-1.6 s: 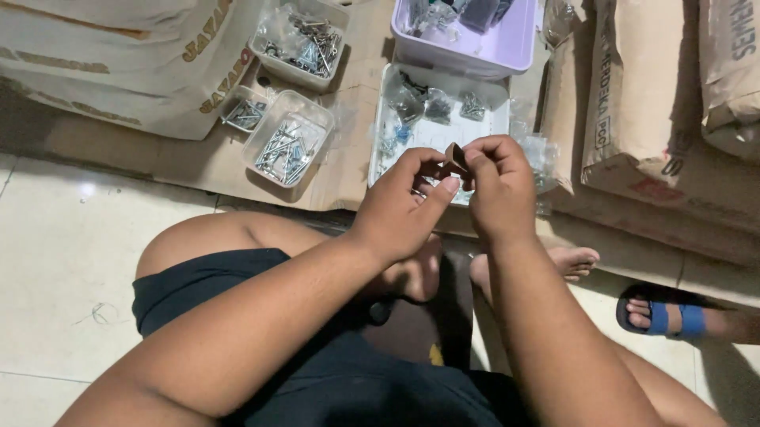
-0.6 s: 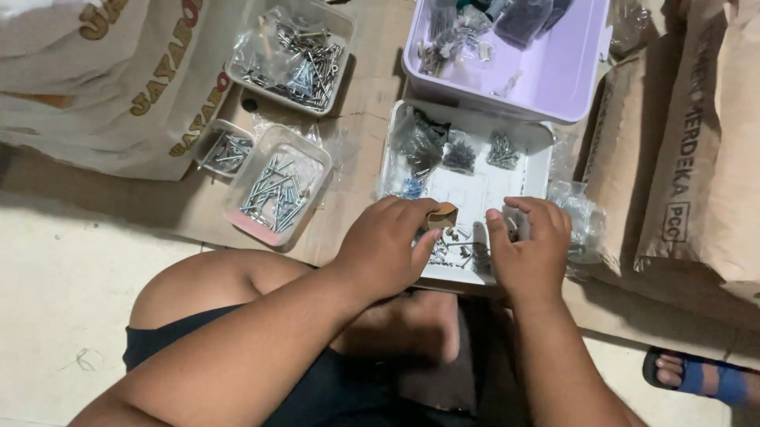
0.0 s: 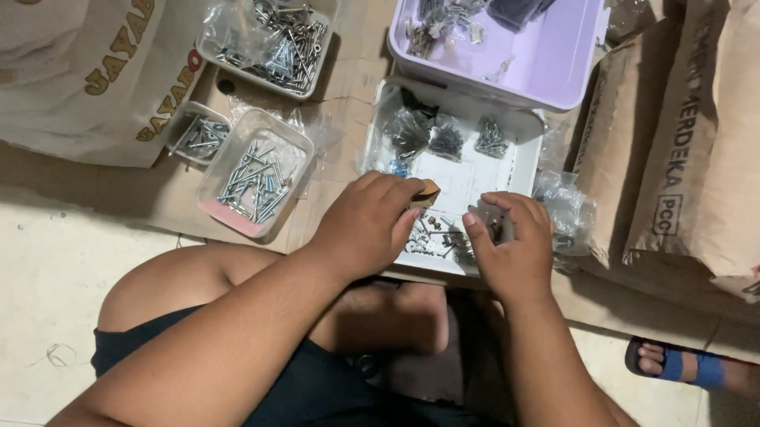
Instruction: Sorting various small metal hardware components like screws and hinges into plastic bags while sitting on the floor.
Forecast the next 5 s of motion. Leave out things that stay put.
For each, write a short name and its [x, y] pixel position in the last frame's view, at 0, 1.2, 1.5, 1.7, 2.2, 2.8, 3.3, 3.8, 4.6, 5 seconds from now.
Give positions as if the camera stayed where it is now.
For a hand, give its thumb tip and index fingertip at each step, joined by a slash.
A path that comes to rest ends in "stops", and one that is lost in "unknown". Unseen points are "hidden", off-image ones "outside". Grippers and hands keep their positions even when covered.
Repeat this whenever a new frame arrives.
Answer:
small folded brown cardboard piece: [426, 193] [419, 210] [422, 210] [427, 201] [424, 195] [426, 171] [439, 204] [430, 197] [340, 88] [332, 93]
left hand: [420, 207]/[425, 180] [430, 270]/[414, 254] [424, 280]/[421, 236] [422, 268]/[423, 217] [422, 248]/[422, 211] [425, 228]/[421, 194] [423, 215]/[425, 216] [426, 208]/[428, 182] [370, 143]/[351, 111] [393, 179]/[395, 153]
right hand: [468, 215]/[484, 201] [478, 103]/[476, 93] [505, 141]/[507, 131] [482, 174]/[491, 156] [432, 282]/[432, 262] [430, 257]/[437, 246] [445, 223]/[457, 188] [445, 206]/[442, 184] [430, 261]/[445, 227] [424, 272]/[431, 240]

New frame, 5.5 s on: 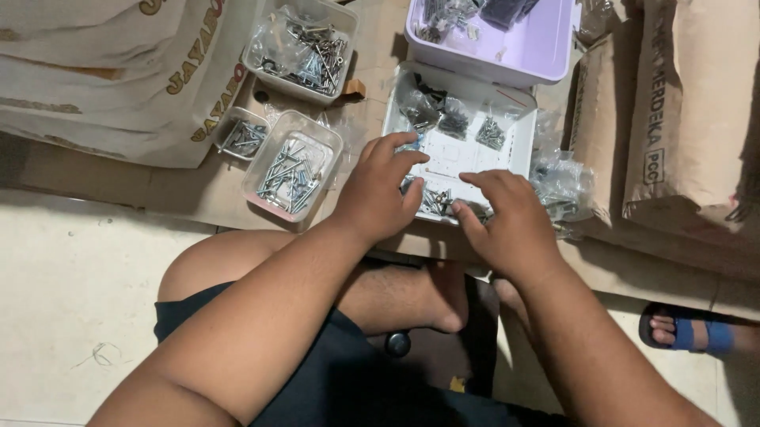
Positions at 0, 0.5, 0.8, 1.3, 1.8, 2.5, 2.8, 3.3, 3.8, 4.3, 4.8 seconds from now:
clear bag of long screws: hidden hidden hidden hidden [532, 189] [531, 182] [499, 185] [510, 197] [492, 203] [463, 181] [472, 181]
left hand: [416, 182]/[424, 159] [426, 212]/[430, 189] [457, 184]/[461, 168] [465, 201]/[471, 189] [458, 199]/[464, 188] [476, 198]/[486, 157] [481, 201]/[493, 174] [501, 211]/[510, 193] [479, 211]/[494, 194] [468, 194]/[469, 174] [474, 202]/[471, 178]
right hand: [460, 209]/[462, 178] [497, 184]/[497, 147] [549, 208]/[538, 167] [547, 204]/[544, 171] [532, 206]/[531, 191] [550, 192]/[544, 171] [511, 183]/[505, 165] [531, 196]/[521, 173] [511, 213]/[511, 204] [509, 190]/[515, 170] [511, 181]/[514, 173]

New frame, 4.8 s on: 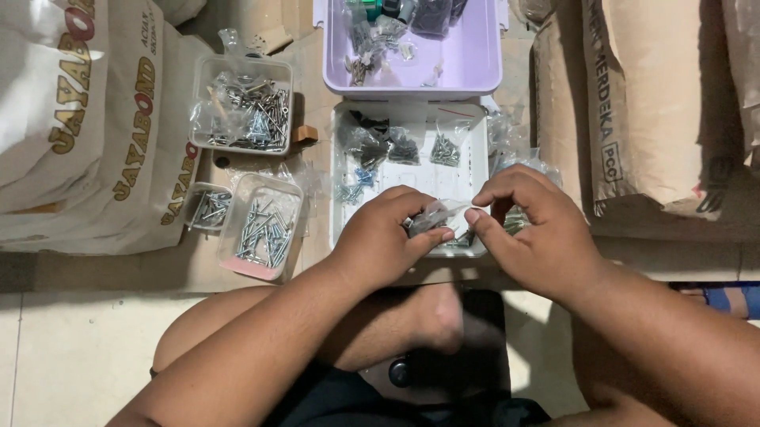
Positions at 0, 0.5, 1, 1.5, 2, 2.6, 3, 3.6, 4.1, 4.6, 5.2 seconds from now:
clear bag of long screws: [432, 218] [433, 223] [437, 225] [438, 225] [441, 218] [446, 230] [448, 220] [449, 228] [440, 235] [451, 240] [455, 232]
left hand: [441, 237]/[435, 210] [433, 243]/[436, 218] [439, 235]/[431, 212] [435, 240]/[437, 212] [448, 215]/[443, 197] [440, 185]/[410, 201] [433, 180]/[422, 201] [429, 193]/[426, 212] [420, 204]/[415, 212] [434, 214]/[427, 219] [432, 214]/[426, 210]
right hand: [471, 213]/[471, 205] [453, 243]/[454, 209] [475, 210]/[481, 208] [452, 234]/[449, 225] [441, 261]/[448, 186] [433, 260]/[442, 220] [438, 253]/[457, 198] [443, 243]/[468, 213] [437, 256]/[427, 222] [459, 267]/[456, 223] [449, 247]/[451, 218]

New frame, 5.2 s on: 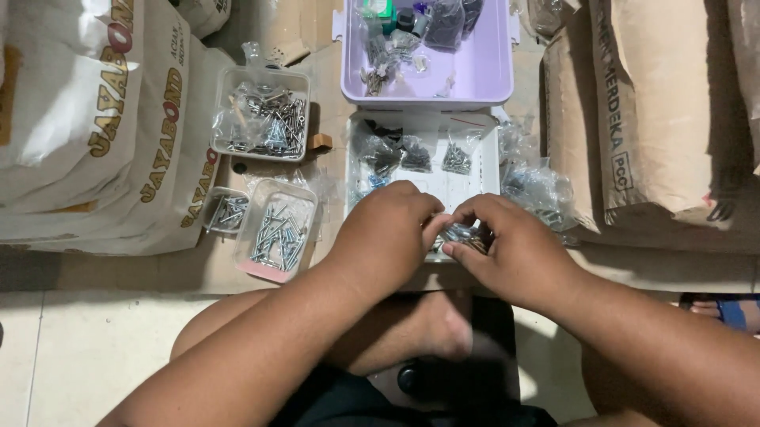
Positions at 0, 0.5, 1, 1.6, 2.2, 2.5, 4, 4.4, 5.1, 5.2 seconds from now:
clear bag of long screws: [463, 236] [471, 224] [476, 225] [454, 232] [463, 170] [471, 57] [457, 35] stops
clear bag of brass-colored hardware: hidden hidden hidden hidden hidden hidden [520, 169] [512, 147] [432, 177] [423, 179]
left hand: [441, 218]/[434, 215] [436, 207]/[442, 203] [451, 222]/[450, 213] [441, 207]/[441, 196] [477, 170]/[474, 156] [466, 59]/[473, 60] [432, 219]/[437, 210] [426, 185]/[429, 176] [442, 206]/[435, 150] [434, 206]/[430, 150]
right hand: [457, 251]/[458, 223] [462, 239]/[467, 204] [465, 236]/[471, 202] [470, 230]/[459, 192] [483, 177]/[485, 150] [482, 65]/[491, 58] [522, 180]/[513, 153] [538, 161]/[533, 150] [475, 163]/[486, 153] [459, 170]/[481, 157]

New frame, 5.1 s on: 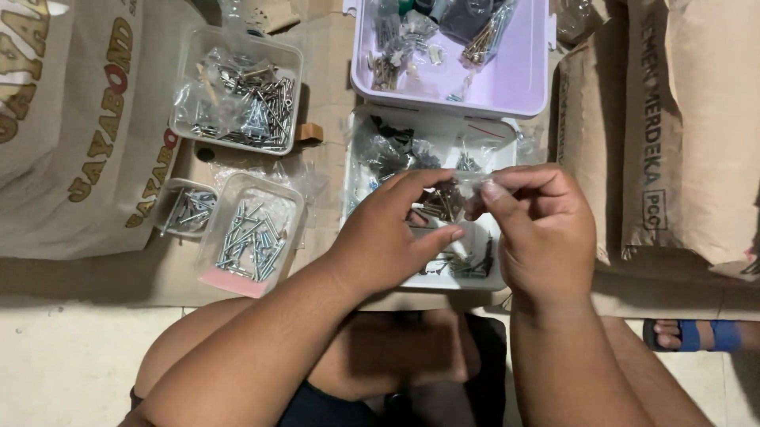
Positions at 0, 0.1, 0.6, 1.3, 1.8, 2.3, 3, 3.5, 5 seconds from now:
clear bag of brass-colored hardware: [445, 204] [435, 205] [433, 207] [424, 233] [422, 252] [432, 251] [431, 238] [421, 230] [432, 235]
left hand: [454, 238]/[452, 174] [444, 236]/[445, 173] [436, 237]/[428, 183] [423, 216]/[425, 182] [422, 239]/[410, 220] [421, 229]/[423, 182] [410, 210]/[414, 186] [404, 187]/[405, 174] [428, 214]/[406, 218]
right hand: [496, 194]/[509, 184] [478, 201]/[505, 190] [424, 243]/[431, 162] [423, 231]/[413, 239] [421, 253]/[419, 266] [429, 255]/[427, 269] [420, 265]/[414, 252] [411, 240]/[418, 248] [415, 248]/[417, 249]

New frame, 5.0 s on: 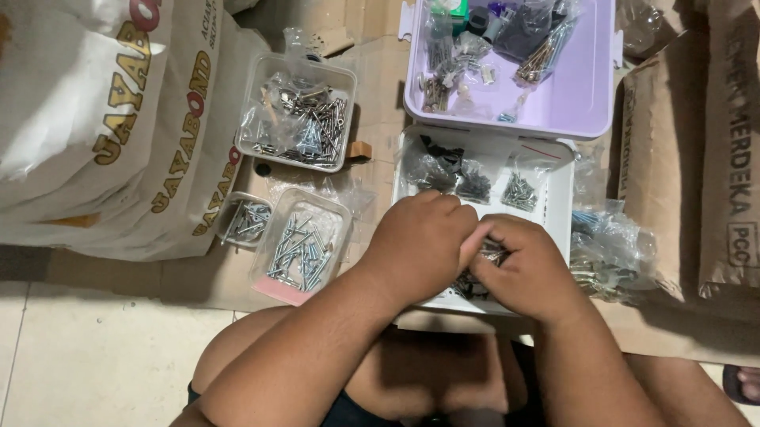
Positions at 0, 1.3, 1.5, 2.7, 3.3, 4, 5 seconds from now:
clear bag of brass-colored hardware: [487, 249] [486, 236] [488, 240] [494, 233] [502, 233] [485, 222] [494, 231]
left hand: [486, 229]/[461, 231] [483, 217]/[461, 227] [483, 213]/[458, 224] [481, 228]/[484, 224] [477, 219]/[466, 223] [449, 234]/[456, 231] [469, 226]/[469, 232]
right hand: [468, 261]/[469, 262] [461, 252]/[489, 222] [461, 247]/[487, 228] [498, 231]/[489, 241] [503, 207]/[494, 215] [482, 215]/[473, 229] [487, 227]/[481, 217]

